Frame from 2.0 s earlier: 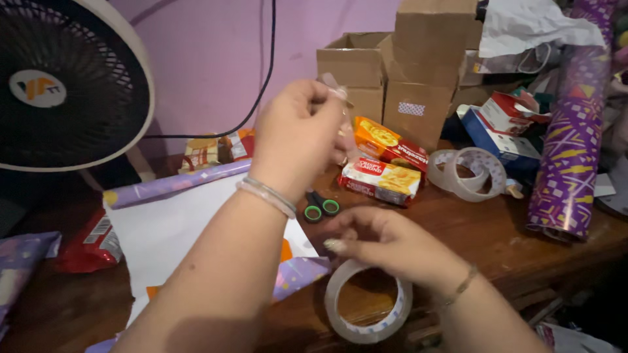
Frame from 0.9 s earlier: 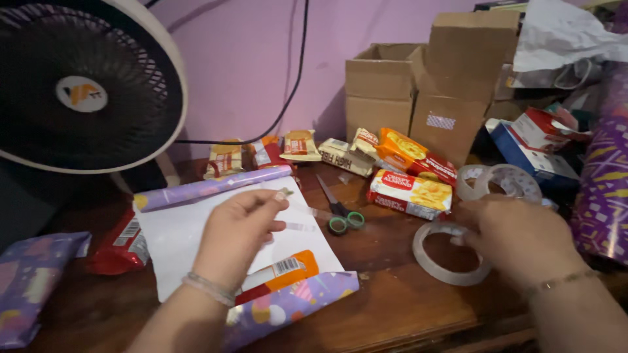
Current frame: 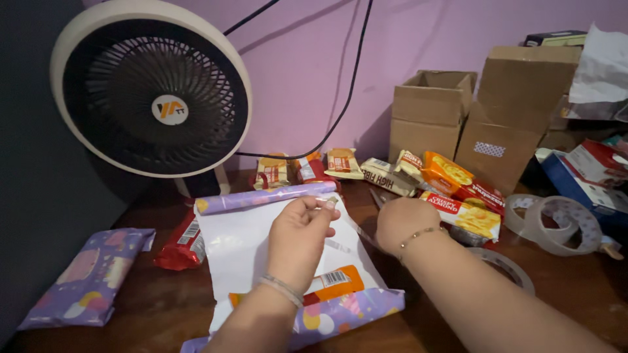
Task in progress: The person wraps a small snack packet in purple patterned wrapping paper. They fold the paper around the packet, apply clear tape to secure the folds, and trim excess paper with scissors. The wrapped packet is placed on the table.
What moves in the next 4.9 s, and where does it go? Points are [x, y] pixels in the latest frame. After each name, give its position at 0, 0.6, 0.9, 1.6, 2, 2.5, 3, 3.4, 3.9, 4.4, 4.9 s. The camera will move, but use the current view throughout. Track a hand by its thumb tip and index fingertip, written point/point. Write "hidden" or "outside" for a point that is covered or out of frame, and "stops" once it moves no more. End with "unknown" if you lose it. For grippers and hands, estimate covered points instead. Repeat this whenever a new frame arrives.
scissors with black and green handles: [381, 204] [398, 174] [404, 184] [399, 196] [396, 197] [397, 192] [384, 215] stops
small piece of clear tape: hidden hidden hidden hidden [339, 198] [325, 189] [303, 186] [306, 192] [297, 188] [303, 200] [299, 203]
left hand: [330, 208]/[330, 206] [325, 200]/[331, 204] [315, 198]/[330, 199] [344, 219]/[336, 201] [344, 222]/[336, 201] [337, 220]/[326, 190] [321, 209]/[306, 187] [324, 224]/[303, 194] [323, 221]/[296, 187] [308, 217]/[308, 200] [273, 228]/[295, 208]
right hand: [392, 229]/[396, 228] [401, 191]/[395, 173] [406, 203]/[391, 190] [411, 217]/[405, 206] [406, 222]/[399, 205] [405, 239]/[409, 210] [356, 216]/[343, 221] [356, 229]/[359, 232] [371, 220]/[366, 214] [348, 198]/[360, 173] [313, 203]/[303, 208]

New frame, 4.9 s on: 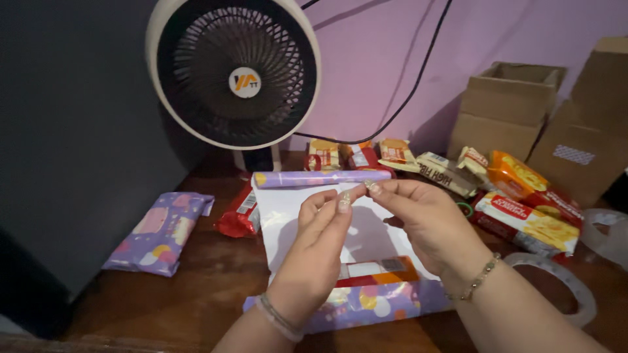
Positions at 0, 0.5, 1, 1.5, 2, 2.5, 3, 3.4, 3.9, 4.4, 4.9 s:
scissors with black and green handles: [457, 206] [457, 206] [457, 206] [457, 206] [457, 206] [457, 206] [457, 206] [457, 206] [433, 206] [474, 165] [466, 193]
orange and red snack packet with barcode: [355, 275] [355, 275] [336, 278] [342, 281] [342, 279] [350, 280] [362, 275] stops
small piece of clear tape: [361, 188] [340, 233] [338, 270] [338, 283] [338, 284] [326, 285] hidden hidden hidden hidden hidden
left hand: [341, 208]/[361, 192] [319, 251]/[328, 239] [307, 303]/[306, 266] [305, 300]/[303, 273] [321, 289]/[308, 268] [314, 293]/[297, 278] [411, 195]/[391, 205] [412, 182]/[407, 188] [405, 175]/[400, 179] [399, 178]/[399, 184] [403, 175]/[399, 179]
right hand: [378, 189]/[366, 194] [355, 235]/[361, 238] [349, 274]/[350, 276] [345, 286]/[354, 289] [347, 284]/[352, 267] [425, 195]/[435, 195] [425, 201]/[431, 207] [439, 195]/[441, 190] [447, 215]/[446, 205] [493, 184]/[485, 167] [493, 211]/[470, 191]

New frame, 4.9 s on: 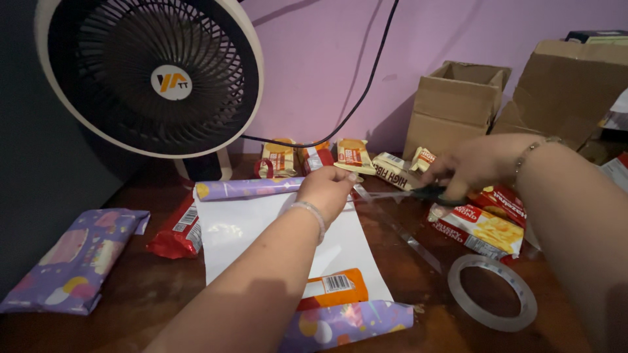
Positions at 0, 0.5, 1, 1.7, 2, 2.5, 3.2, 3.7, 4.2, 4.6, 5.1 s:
scissors with black and green handles: [417, 194] [411, 186] [416, 191] [409, 202] [403, 211] stops
lilac patterned wrapping paper sheet: [285, 260] [285, 260] [285, 260] [285, 260] [285, 260] [288, 260] [288, 262] [290, 256] [289, 258] [291, 247] [281, 235]
orange and red snack packet with barcode: [314, 290] [314, 290] [314, 290] [314, 290] [314, 290] [303, 294] [296, 296] [294, 292] [294, 296] [297, 288] [284, 288]
red ribbon roll: [334, 173] [334, 173] [334, 173] [334, 173] [334, 173] [334, 173] [334, 173] [334, 173] [338, 168] [342, 164] [347, 157]
small piece of clear tape: hidden [358, 180] [349, 181] [325, 193] [353, 253] [346, 301] [341, 308] [346, 302] hidden hidden hidden
left hand: [355, 177]/[352, 181] [356, 178]/[354, 183] [347, 175]/[348, 184] [311, 197]/[322, 196] [311, 273]/[278, 218] [316, 313]/[302, 273] [323, 328]/[325, 313] [344, 349]/[339, 309] [330, 330]/[325, 282] [315, 342]/[309, 278] [301, 329]/[299, 273]
right hand: [443, 212]/[422, 191] [432, 205]/[416, 179] [425, 216]/[434, 192] [334, 196]/[338, 207] [360, 256]/[360, 259] [354, 306]/[363, 301] [357, 311]/[369, 308] [371, 292]/[383, 255] [319, 212]/[314, 189] [308, 180]/[310, 163] [341, 172]/[321, 139]

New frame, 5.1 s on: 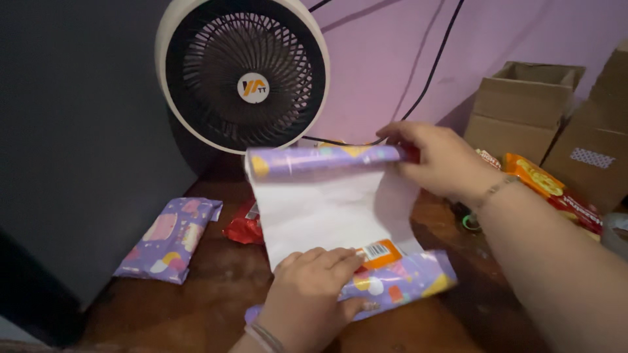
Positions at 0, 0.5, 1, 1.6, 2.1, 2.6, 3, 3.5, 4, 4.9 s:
scissors with black and green handles: [465, 215] [465, 215] [471, 198] [505, 184] [522, 173] [514, 196] [543, 253] [579, 255] [450, 191] [444, 203]
lilac patterned wrapping paper sheet: [339, 226] [343, 242] [345, 251] [338, 249] [338, 249] [338, 249] [338, 249] [338, 249] [335, 254] [322, 257]
orange and red snack packet with barcode: [355, 261] [351, 269] [354, 279] [361, 266] [361, 266] [361, 266] [361, 266] [361, 266] [337, 294] [318, 307]
red ribbon roll: [406, 154] [400, 184] [400, 184] [400, 184] [400, 184] [400, 184] [400, 184] [400, 184] [400, 184] [377, 186]
left hand: [361, 307]/[360, 257] [345, 306]/[349, 272] [385, 352]/[377, 266] [492, 272]/[471, 240] [503, 254]/[489, 246] [452, 231]/[462, 184] [458, 229]/[467, 186] [432, 234]/[415, 230] [332, 302]/[324, 292] [307, 319]/[316, 291]
right hand: [401, 168]/[382, 136] [471, 200]/[480, 191] [478, 212]/[481, 209] [501, 195]/[494, 178] [525, 179]/[504, 160] [484, 211]/[487, 196] [541, 303]/[551, 259] [586, 297]/[569, 247] [442, 217]/[465, 211] [392, 183]/[399, 177]

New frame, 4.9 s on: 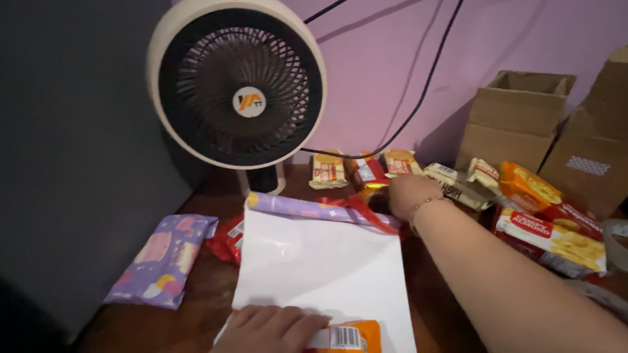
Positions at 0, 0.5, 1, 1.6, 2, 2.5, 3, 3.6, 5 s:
lilac patterned wrapping paper sheet: [322, 280] [343, 250] stops
orange and red snack packet with barcode: [319, 338] [373, 330] stops
red ribbon roll: [378, 204] [525, 74] outside outside outside outside outside outside [583, 221]
left hand: [307, 349]/[316, 317] [482, 191]/[400, 126] [549, 200]/[536, 194] [623, 147]/[586, 137] outside [560, 146]/[545, 144] outside [553, 255]/[531, 227] [409, 204]/[390, 197]
right hand: [393, 200]/[400, 193] [527, 77]/[529, 80] outside outside outside outside outside outside [444, 249]/[439, 240]

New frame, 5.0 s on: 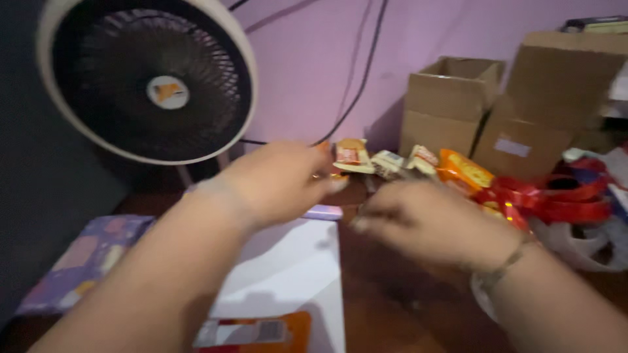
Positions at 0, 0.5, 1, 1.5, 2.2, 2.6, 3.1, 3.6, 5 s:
lilac patterned wrapping paper sheet: [280, 284] [262, 267] [285, 246] [321, 253] [304, 271] [296, 269] [312, 257] [312, 260] [304, 272]
orange and red snack packet with barcode: [250, 333] [256, 332] [273, 310] [263, 310] [257, 299] [241, 307] [266, 302] [264, 296] [264, 303]
left hand: [329, 188]/[315, 182] [203, 349]/[230, 310] [234, 333]/[243, 291] [200, 338]/[215, 274] [209, 295]/[167, 281] [200, 271]/[219, 261] [240, 262]/[234, 237] [245, 264]/[238, 242] [277, 252]/[264, 242]
right hand: [362, 229]/[361, 220] [275, 299]/[276, 281] [332, 201]/[343, 179] [373, 191]/[384, 179] [242, 304]/[246, 282] [235, 315]/[228, 274] [255, 288]/[260, 274] [292, 252]/[286, 237] [399, 194]/[394, 188]

